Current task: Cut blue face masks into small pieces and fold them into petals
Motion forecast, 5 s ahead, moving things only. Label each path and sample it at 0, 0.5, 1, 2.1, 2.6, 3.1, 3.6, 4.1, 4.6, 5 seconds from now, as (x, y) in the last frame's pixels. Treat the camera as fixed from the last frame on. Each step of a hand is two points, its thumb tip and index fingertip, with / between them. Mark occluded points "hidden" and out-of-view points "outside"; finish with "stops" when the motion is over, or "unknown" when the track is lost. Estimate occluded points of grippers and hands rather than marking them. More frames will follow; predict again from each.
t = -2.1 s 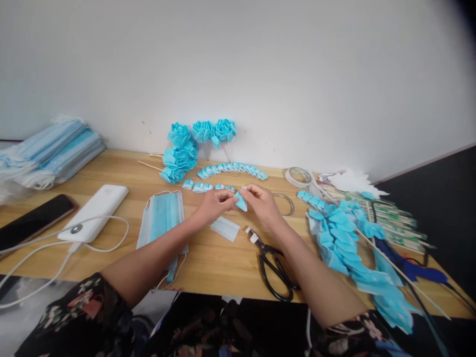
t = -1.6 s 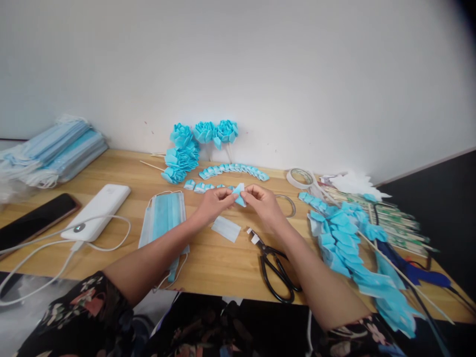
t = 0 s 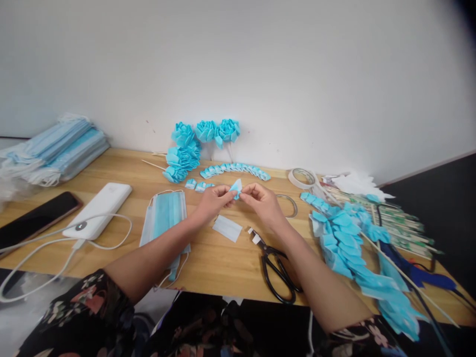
folded blue mask petal: (237, 188) (235, 188) (234, 187) (235, 190) (237, 193) (239, 200) (240, 201) (240, 200) stops
left hand: (240, 191)/(233, 202) (238, 190)/(232, 201) (237, 190)/(232, 201) (239, 194)/(232, 203) (241, 197)/(232, 205) (244, 203)/(235, 210) (246, 201)/(236, 207) stops
right hand: (241, 195)/(242, 194) (241, 195)/(241, 190) (241, 195)/(241, 196) (242, 195)/(238, 183) (242, 193)/(241, 196) (241, 197)/(240, 196) (244, 197)/(237, 197) (248, 197)/(234, 197) (245, 196)/(236, 196) (244, 196)/(239, 186)

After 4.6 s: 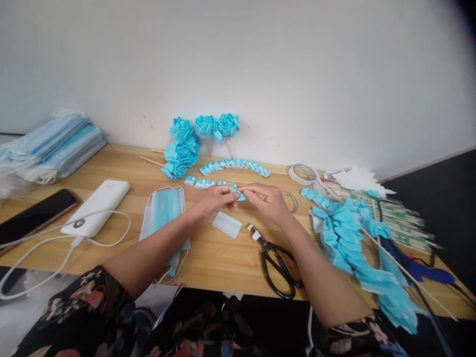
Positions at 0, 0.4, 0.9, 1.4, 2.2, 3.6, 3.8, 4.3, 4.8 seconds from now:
right hand: (245, 192)/(236, 192) (244, 193)/(239, 183) (244, 193)/(238, 181) (244, 191)/(239, 180) (243, 192)/(237, 182) (242, 193)/(242, 194) (243, 192)/(243, 194) (245, 188)/(240, 186) (243, 192)/(245, 196)

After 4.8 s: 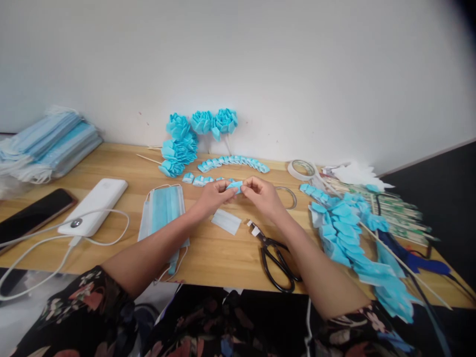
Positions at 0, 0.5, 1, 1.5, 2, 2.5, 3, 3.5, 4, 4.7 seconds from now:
folded blue mask petal: (235, 186) (234, 186) (234, 187) (234, 186) (234, 185) (233, 184) (234, 185) (238, 189) (240, 195) (240, 197)
left hand: (240, 188)/(232, 196) (236, 187)/(232, 193) (237, 187)/(232, 194) (237, 187)/(233, 194) (237, 186)/(231, 192) (236, 186)/(231, 192) (236, 186)/(232, 192) (241, 191)/(234, 198) (243, 197)/(236, 203) (243, 198)/(237, 205)
right hand: (242, 188)/(244, 191) (257, 200)/(252, 200) (256, 227)/(253, 227) (260, 231)/(256, 232) (254, 234)/(254, 233) (254, 232)/(255, 234) (257, 231)/(256, 234) (271, 219)/(269, 223) (255, 190)/(247, 190) (250, 196)/(245, 195)

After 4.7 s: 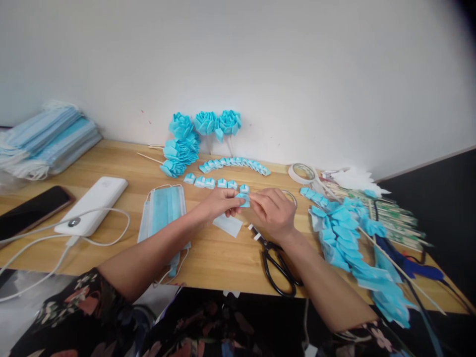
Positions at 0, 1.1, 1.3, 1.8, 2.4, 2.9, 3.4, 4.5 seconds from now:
folded blue mask petal: (243, 200) (242, 200) (242, 198) (241, 197) (242, 199) (247, 199) (249, 192) (244, 193)
right hand: (253, 200)/(248, 198) (252, 201)/(246, 201) (251, 202)/(244, 201) (251, 204)/(242, 200) (254, 199)/(245, 196) (251, 200)/(248, 186) (255, 197)/(251, 184) (259, 233)/(257, 233)

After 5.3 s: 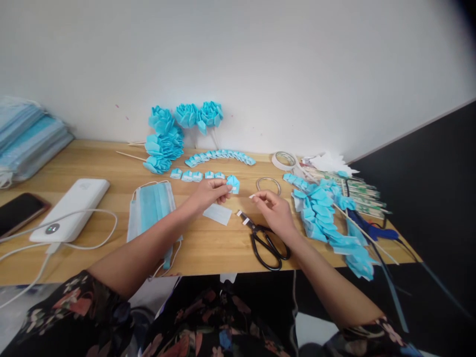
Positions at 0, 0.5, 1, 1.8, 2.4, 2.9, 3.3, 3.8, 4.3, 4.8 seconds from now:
right hand: (254, 197)/(252, 199) (247, 189)/(240, 189) (245, 190)/(238, 190) (246, 190)/(238, 190) (246, 192)/(237, 189) (239, 189)/(234, 175) (235, 182)/(231, 167) (236, 185)/(231, 172) (242, 177)/(234, 171) (235, 188)/(230, 173)

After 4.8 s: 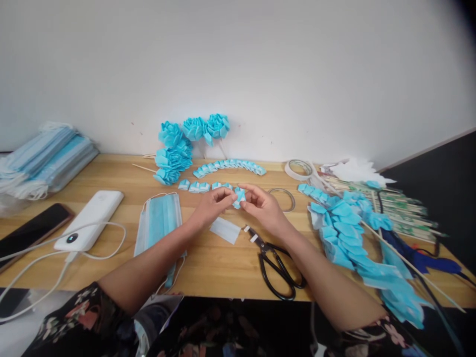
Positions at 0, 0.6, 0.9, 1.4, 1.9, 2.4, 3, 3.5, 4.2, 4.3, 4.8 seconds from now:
folded blue mask petal: (239, 198) (239, 201) (241, 197) (243, 198) (242, 200) (241, 197) (229, 189) hidden hidden hidden hidden
pale rectangular mask piece: (225, 230) (225, 230) (225, 230) (225, 230) (225, 230) (225, 230) (225, 230) (228, 214) (232, 194) (229, 194) (234, 204)
left hand: (239, 196)/(234, 203) (238, 193)/(232, 206) (242, 203)/(238, 206) (239, 204)/(234, 210) (239, 204)/(234, 210) (233, 198)/(229, 204) (224, 189)/(222, 193) (233, 190)/(240, 197) (229, 188)/(226, 194) (228, 186)/(225, 192) (237, 196)/(235, 200)
right hand: (241, 203)/(237, 187) (242, 199)/(239, 186) (247, 195)/(244, 185) (241, 202)/(237, 187) (244, 197)/(239, 186) (249, 191)/(246, 182) (231, 219)/(230, 220) (237, 211)/(236, 214) (244, 198)/(245, 202) (243, 200)/(242, 200) (248, 202)/(239, 198)

